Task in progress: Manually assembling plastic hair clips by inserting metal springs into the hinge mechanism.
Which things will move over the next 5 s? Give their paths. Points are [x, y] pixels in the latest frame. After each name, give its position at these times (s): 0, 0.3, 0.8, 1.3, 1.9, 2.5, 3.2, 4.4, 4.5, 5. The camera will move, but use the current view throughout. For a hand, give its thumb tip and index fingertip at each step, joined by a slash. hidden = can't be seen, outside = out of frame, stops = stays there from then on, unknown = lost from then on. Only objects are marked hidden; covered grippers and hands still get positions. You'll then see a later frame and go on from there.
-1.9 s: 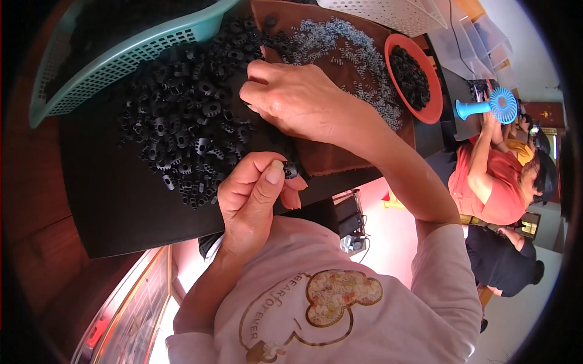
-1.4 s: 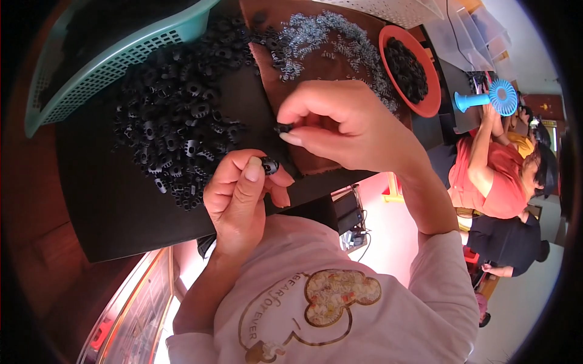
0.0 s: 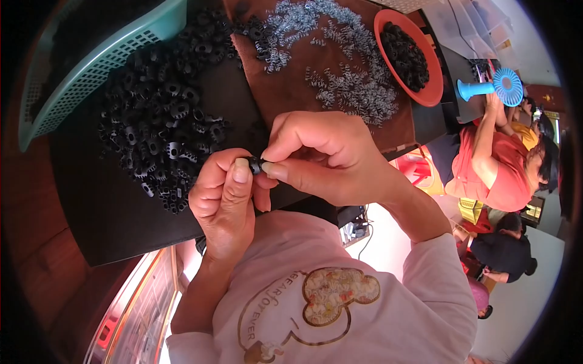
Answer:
black plastic hair clip half: [253, 166] [250, 162] [269, 167] [271, 169] [275, 159] [274, 166] hidden hidden hidden hidden
black plastic hair clip half: [261, 163] [257, 161] [274, 162] [274, 165] [277, 149] [276, 157] hidden hidden hidden hidden
left hand: [235, 164]/[252, 158] [232, 165]/[250, 154] [254, 165]/[271, 165] [258, 168]/[272, 167] [257, 159]/[270, 161] [256, 167]/[265, 168] [261, 172]/[280, 173] [272, 173]/[287, 176] [272, 172]/[288, 176] [241, 171]/[262, 155]
right hand: [274, 172]/[274, 167] [279, 165]/[279, 162] [285, 160]/[288, 155] [286, 166]/[289, 162] [277, 184]/[289, 146] [280, 170]/[294, 148] [402, 82]/[420, 63] [246, 78]/[241, 71] [246, 80]/[242, 73] [274, 150]/[251, 98]

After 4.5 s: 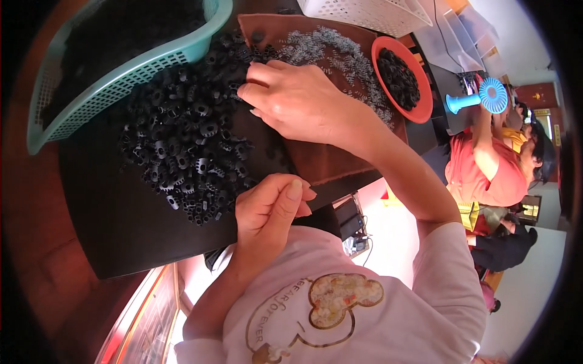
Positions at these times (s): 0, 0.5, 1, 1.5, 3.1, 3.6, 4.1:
left hand: [295, 185]/[306, 189] [270, 184]/[285, 171] [280, 183]/[283, 174] [288, 185]/[291, 178] [288, 188]/[292, 172] [280, 185]/[287, 175] [272, 181]/[288, 176]
right hand: [265, 105]/[262, 98] [297, 166]/[284, 122] [328, 171]/[318, 154] [322, 79]/[314, 74] [303, 181]/[307, 176] [303, 195]/[285, 177] [282, 141]/[273, 127]

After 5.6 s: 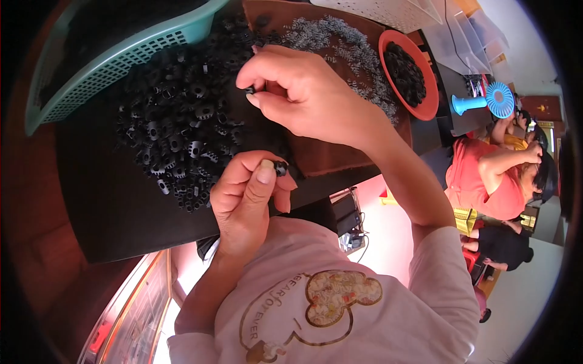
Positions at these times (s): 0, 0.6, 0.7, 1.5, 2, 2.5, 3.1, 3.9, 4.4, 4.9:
black plastic hair clip half: [280, 168] [261, 161] [264, 162] [292, 175] [295, 177] [294, 174] [297, 160] [292, 168] [298, 176] hidden
black plastic hair clip half: [250, 90] [280, 159] [281, 160] [297, 172] [299, 171] [299, 169] [300, 152] [295, 159] [300, 171] hidden
left hand: [264, 166]/[280, 162] [238, 159]/[260, 155] [240, 160]/[261, 155] [276, 170]/[289, 175] [283, 181]/[288, 174] [288, 177]/[291, 173] [287, 162]/[295, 161] [270, 170]/[280, 167] [282, 175]/[292, 174] [279, 173]/[294, 173]
right hand: [259, 102]/[252, 87] [295, 166]/[291, 157] [295, 166]/[292, 158] [313, 173]/[316, 170] [313, 170]/[315, 164] [311, 173]/[317, 168] [300, 183]/[311, 147] [295, 178]/[308, 149] [308, 181]/[324, 167] [425, 81]/[424, 70]

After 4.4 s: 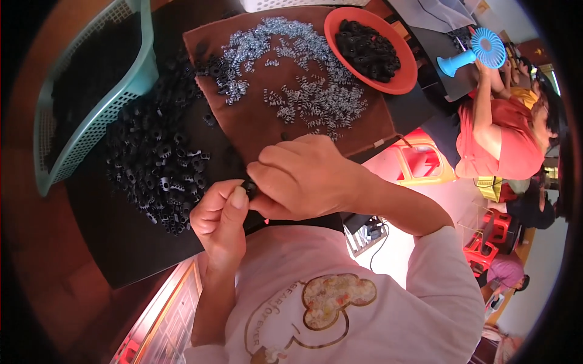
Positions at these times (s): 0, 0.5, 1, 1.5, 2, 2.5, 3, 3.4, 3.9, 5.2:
black plastic hair clip half: hidden hidden hidden hidden hidden [237, 187] [236, 197] [237, 196] [240, 197] [222, 197]
left hand: [235, 193]/[247, 189] [227, 193]/[248, 189] [241, 193]/[258, 189] [243, 195]/[261, 191] [249, 196]/[263, 193] [216, 189]/[246, 182] [217, 197]/[238, 195] [220, 198]/[240, 192] [223, 200]/[242, 193] [202, 198]/[227, 192]
right hand: [261, 193]/[270, 178] [388, 50]/[385, 39] [296, 68]/[284, 59] [201, 115]/[190, 115] [230, 132]/[221, 125] [250, 195]/[226, 170] [274, 115]/[272, 106] [276, 80]/[273, 77] [272, 94]/[270, 89] [234, 202]/[225, 194]

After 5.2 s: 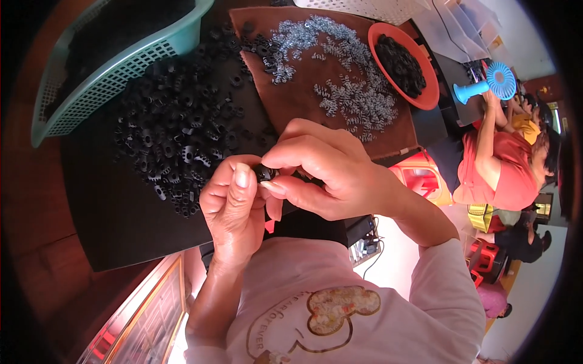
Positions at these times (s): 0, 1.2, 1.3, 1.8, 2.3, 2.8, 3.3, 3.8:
black plastic hair clip half: hidden hidden hidden [244, 115] [276, 161] [279, 168] [273, 171] [278, 170]
left hand: [242, 171]/[268, 170] [257, 175]/[274, 172] [256, 175]/[273, 172] [246, 172]/[268, 170] [241, 169]/[264, 163] [245, 168]/[263, 158] [250, 170]/[264, 166] [257, 170]/[270, 168]
right hand: [277, 181]/[273, 168] [246, 99]/[242, 94] [245, 98]/[242, 93] [257, 124]/[260, 114] [283, 163]/[287, 152] [289, 164]/[290, 161] [288, 173]/[296, 172] [287, 178]/[291, 174]

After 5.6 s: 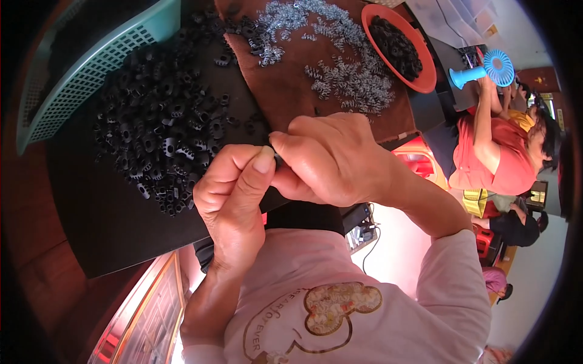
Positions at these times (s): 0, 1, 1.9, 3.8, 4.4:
black plastic hair clip half: hidden hidden hidden [269, 161] [247, 153]
left hand: [257, 158]/[268, 161] [255, 167]/[276, 164] [267, 169]/[285, 167] [242, 155]/[264, 146] [221, 156]/[244, 147]
right hand: [273, 166]/[292, 145] [289, 164]/[306, 158] [409, 37]/[409, 40] [283, 163]/[269, 142] [340, 46]/[336, 43]

